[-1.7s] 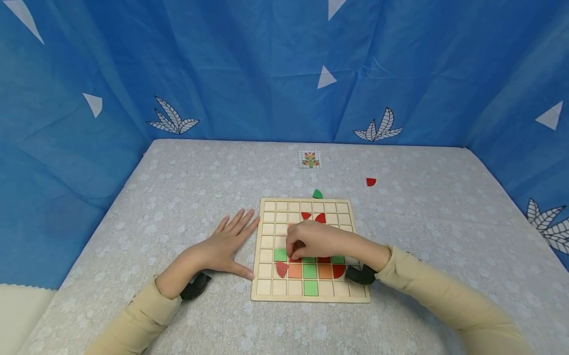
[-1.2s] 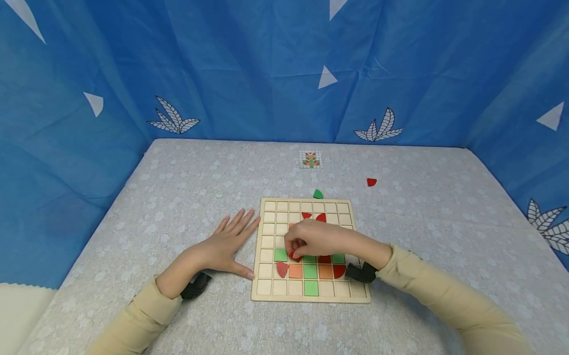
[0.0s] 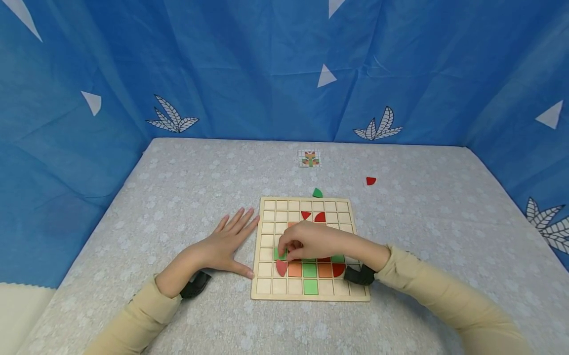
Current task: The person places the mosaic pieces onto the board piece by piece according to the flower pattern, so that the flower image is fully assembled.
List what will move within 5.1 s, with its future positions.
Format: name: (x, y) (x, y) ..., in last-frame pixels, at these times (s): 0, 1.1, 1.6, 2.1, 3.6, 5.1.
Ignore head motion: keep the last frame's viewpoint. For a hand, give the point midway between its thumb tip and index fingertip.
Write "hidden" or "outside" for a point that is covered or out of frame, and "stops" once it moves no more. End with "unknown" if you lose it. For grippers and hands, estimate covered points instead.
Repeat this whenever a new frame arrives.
green quarter-circle tile: (317, 193) (317, 193) (317, 193) hidden (305, 193) (306, 188)
right hand: (283, 263) (277, 273) (280, 264) (309, 195) (307, 192) (303, 185)

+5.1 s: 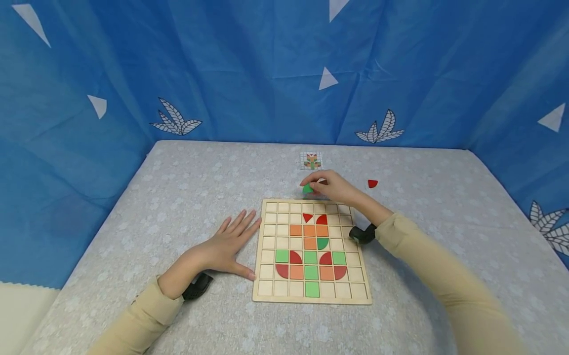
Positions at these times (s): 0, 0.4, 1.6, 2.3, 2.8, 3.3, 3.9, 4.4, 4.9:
green quarter-circle tile: (308, 190) (299, 209) (297, 242) stops
right hand: (305, 187) (297, 206) (291, 242) (294, 246) (320, 204) (374, 176) (372, 182) (373, 182) (369, 180)

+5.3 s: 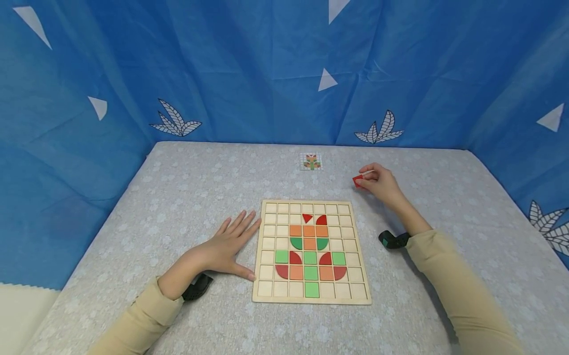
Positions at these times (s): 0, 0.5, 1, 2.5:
red quarter-circle tile: (358, 181) (327, 184) (302, 206) (295, 220)
right hand: (360, 176) (330, 183) (305, 205) (296, 220)

